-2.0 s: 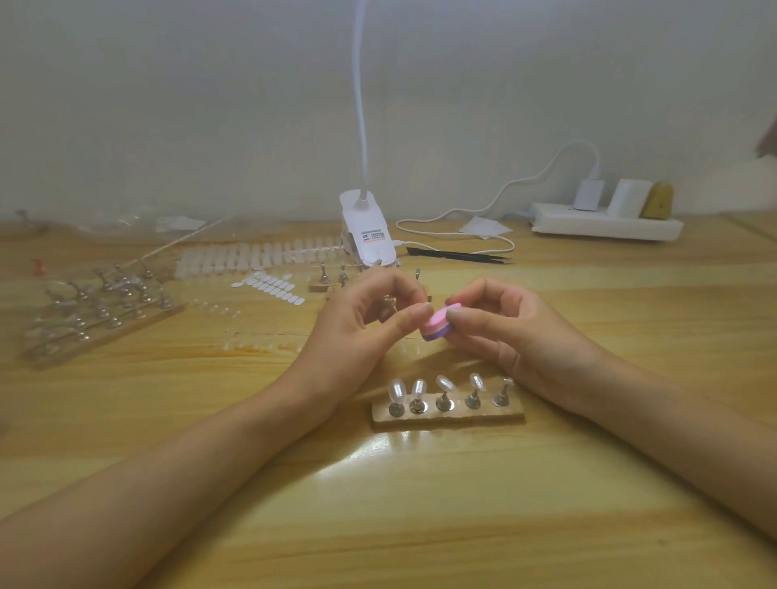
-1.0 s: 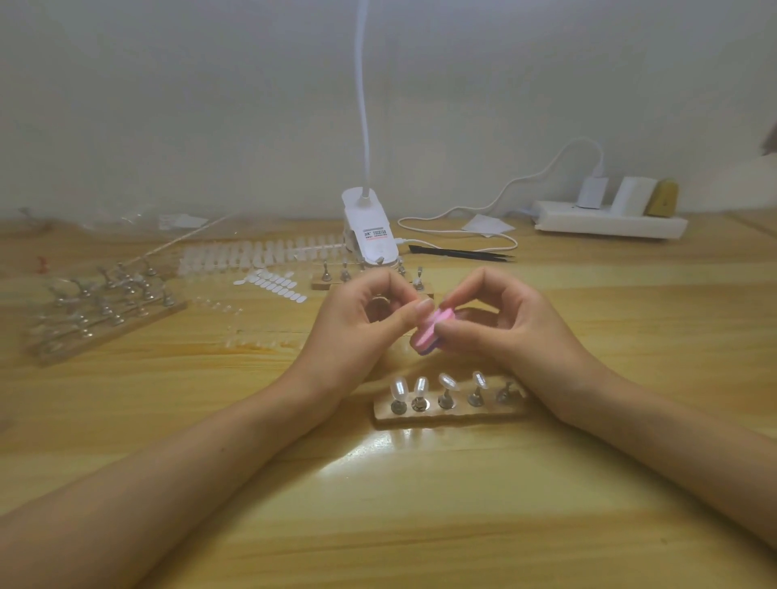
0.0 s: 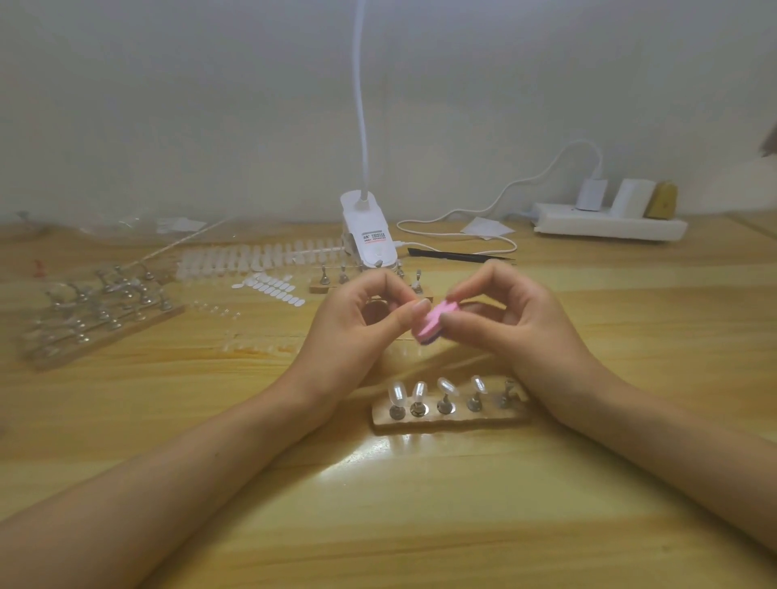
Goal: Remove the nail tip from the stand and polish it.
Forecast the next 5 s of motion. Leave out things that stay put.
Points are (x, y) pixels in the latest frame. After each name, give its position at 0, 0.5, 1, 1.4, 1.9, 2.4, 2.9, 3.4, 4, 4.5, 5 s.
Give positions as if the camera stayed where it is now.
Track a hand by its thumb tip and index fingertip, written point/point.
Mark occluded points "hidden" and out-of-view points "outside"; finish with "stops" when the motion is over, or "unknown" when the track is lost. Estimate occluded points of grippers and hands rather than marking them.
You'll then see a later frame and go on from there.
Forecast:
pink nail buffer: (436, 322) (440, 317) (449, 307) (447, 311) (443, 317) (432, 334) (433, 330) (442, 320) (431, 333) (443, 317) (444, 317)
right hand: (441, 317)/(458, 304) (443, 310)/(459, 296) (453, 298)/(465, 290) (448, 309)/(464, 295) (442, 318)/(459, 302) (440, 325)/(453, 310) (438, 321)/(454, 308) (448, 317)/(460, 305) (440, 325)/(451, 315) (451, 310)/(456, 300) (454, 312)/(458, 303)

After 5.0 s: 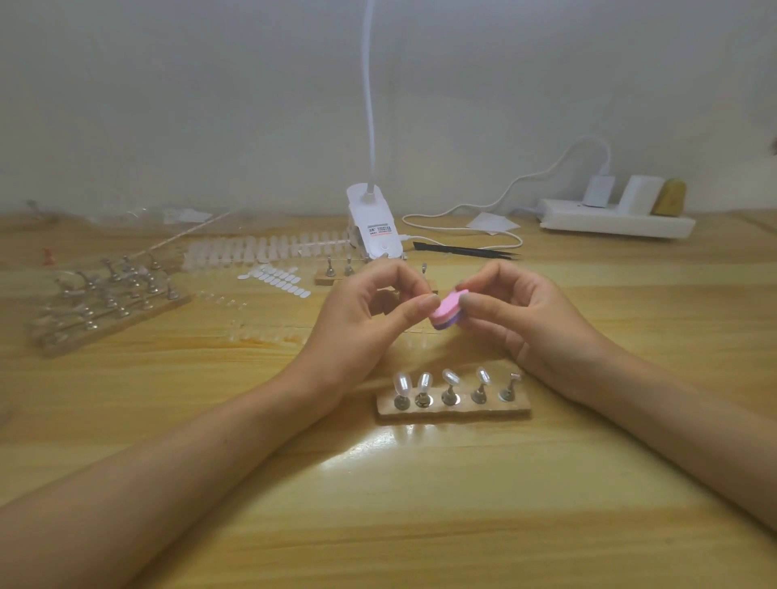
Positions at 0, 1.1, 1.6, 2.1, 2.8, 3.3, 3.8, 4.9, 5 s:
pink nail buffer: (449, 310) (445, 315) (451, 300) (442, 310) (450, 312) (489, 316) stops
wooden five-peg nail stand: (453, 402) (453, 402) (453, 402) (453, 402) (453, 402) (453, 402) (453, 402) (494, 402) (498, 402)
clear nail tip: (438, 298) (438, 300) (437, 293) (434, 293) (437, 303) (443, 299) (505, 254) (537, 398) (538, 374)
left hand: (442, 301)/(429, 309) (440, 303)/(429, 312) (438, 295)/(425, 309) (439, 292)/(422, 312) (444, 302)/(424, 314) (454, 302)/(448, 314) (526, 230)/(518, 269) (511, 380)/(523, 311) (516, 378)/(526, 311)
right hand: (460, 305)/(463, 296) (455, 308)/(458, 298) (460, 302)/(467, 294) (458, 306)/(467, 298) (462, 298)/(469, 292) (446, 339)/(443, 295) (515, 265)/(514, 250) (553, 405)/(540, 393) (551, 389)/(541, 372)

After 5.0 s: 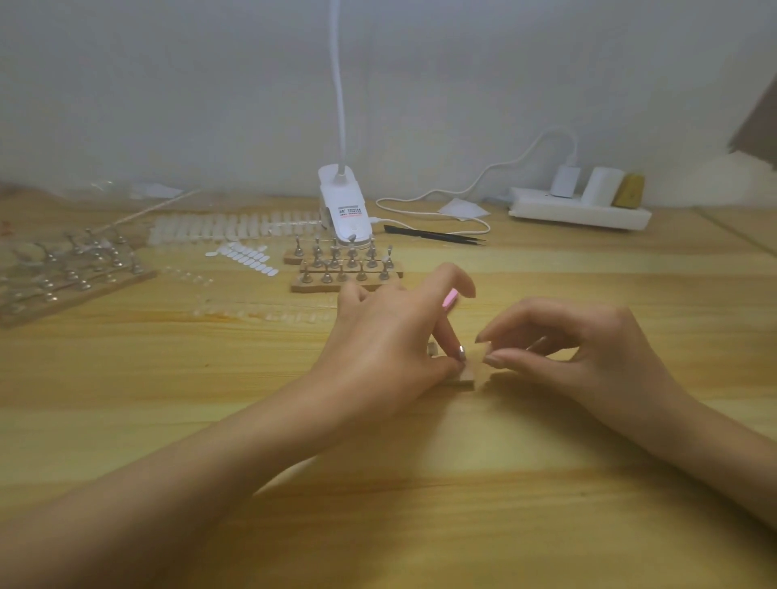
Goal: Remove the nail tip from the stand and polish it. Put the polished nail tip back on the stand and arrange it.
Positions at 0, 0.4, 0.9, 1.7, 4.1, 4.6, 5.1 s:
wooden five-peg nail stand: (446, 374) (446, 372) (444, 374) (447, 372) outside hidden hidden
clear nail tip: (482, 349) (461, 349) (459, 353) (460, 348) hidden hidden hidden
left hand: (465, 353)/(475, 290) (483, 356)/(476, 270) (474, 348)/(474, 246) (474, 350)/(478, 249) unknown
right hand: (492, 362)/(485, 347) (460, 358)/(464, 349) (458, 358)/(459, 353) (450, 335)/(472, 321) (770, 277)/outside (745, 268)/(761, 268) (627, 255)/(618, 240)

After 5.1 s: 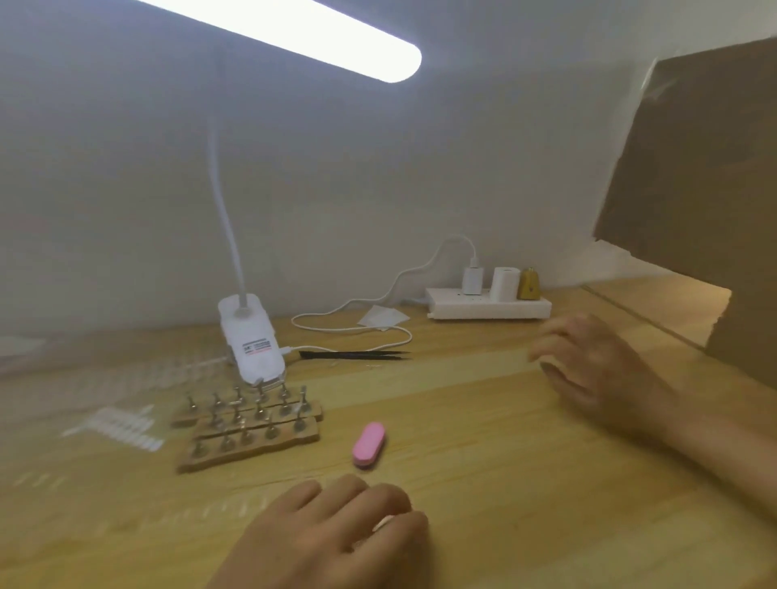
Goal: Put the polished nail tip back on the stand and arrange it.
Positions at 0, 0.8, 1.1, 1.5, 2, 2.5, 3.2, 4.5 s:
wooden five-peg nail stand: (249, 444) (249, 444) (252, 449) (315, 460) (368, 455) (351, 560) outside outside
strip of clear nail tips: (182, 516) (182, 516) (234, 535) outside (275, 507) (273, 481) (273, 481) (279, 447)
left hand: (403, 549)/(422, 547) outside/(197, 575) (144, 574)/(171, 509) outside/(196, 583) outside/(256, 535) (172, 480)/(188, 450) (125, 507)/(124, 388) (198, 488)/(207, 408)
right hand: (543, 362)/(531, 349) (315, 454)/(310, 405) (297, 450)/(290, 387) (365, 467)/(357, 363) (425, 468)/(420, 354) (403, 579)/(376, 441) (273, 563)/(197, 527) outside/(154, 479)

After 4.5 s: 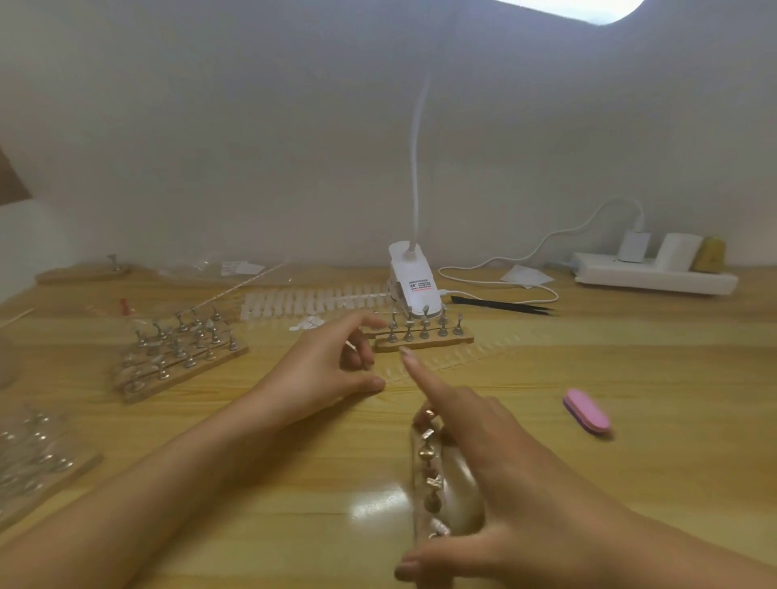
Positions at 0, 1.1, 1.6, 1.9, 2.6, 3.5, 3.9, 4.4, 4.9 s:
pink nail buffer: (588, 412) (588, 412) (588, 412) (588, 412) (588, 412) (544, 400) (532, 320) (466, 359) (473, 362)
wooden five-peg nail stand: (431, 492) (471, 438) (471, 438) (471, 438) (471, 438) (465, 410) (468, 410) (460, 414) (462, 412)
left hand: (384, 382)/(392, 324) (382, 374)/(387, 344) (381, 359)/(378, 308) (377, 341)/(399, 319) (380, 349)/(365, 300) (414, 418)/(422, 382) (415, 414)/(419, 393) stops
right hand: (387, 529)/(400, 347) (528, 365)/(523, 293) (533, 351)/(518, 306) (540, 346)/(517, 322) (532, 348)/(522, 319) (509, 418)/(517, 398) (518, 322)/(506, 334) (421, 378)/(452, 378) (436, 409)/(441, 389)

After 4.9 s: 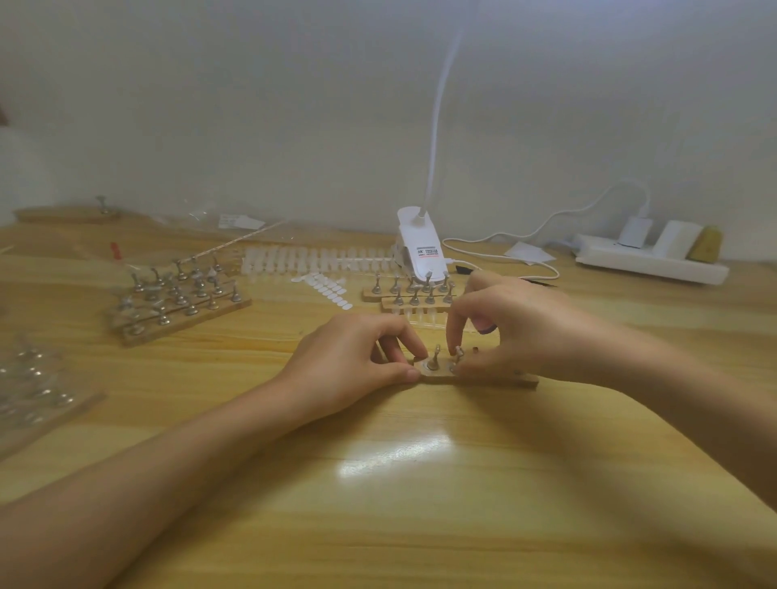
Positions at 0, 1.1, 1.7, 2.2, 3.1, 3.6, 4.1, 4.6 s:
pink nail buffer: (484, 325) (501, 329) (567, 379) (498, 401) (503, 392) (504, 383) (499, 405) (506, 390)
wooden five-peg nail stand: (467, 374) (471, 371) (467, 358) (470, 359) (478, 362) stops
clear nail tip: hidden hidden hidden (490, 367) (489, 389) (493, 388) (491, 386) (488, 380)
left hand: (427, 371)/(426, 354) (423, 371)/(427, 355) (417, 356)/(423, 338) (488, 370)/(494, 345) (496, 387)/(502, 327) (499, 383)/(497, 340) (506, 386)/(498, 343) (492, 379)/(486, 345)
right hand: (445, 369)/(451, 350) (463, 372)/(459, 345) (540, 401)/(521, 379) (489, 417)/(463, 362) (504, 384)/(502, 361) (500, 372)/(504, 347) (492, 397)/(495, 358) (505, 379)/(502, 338)

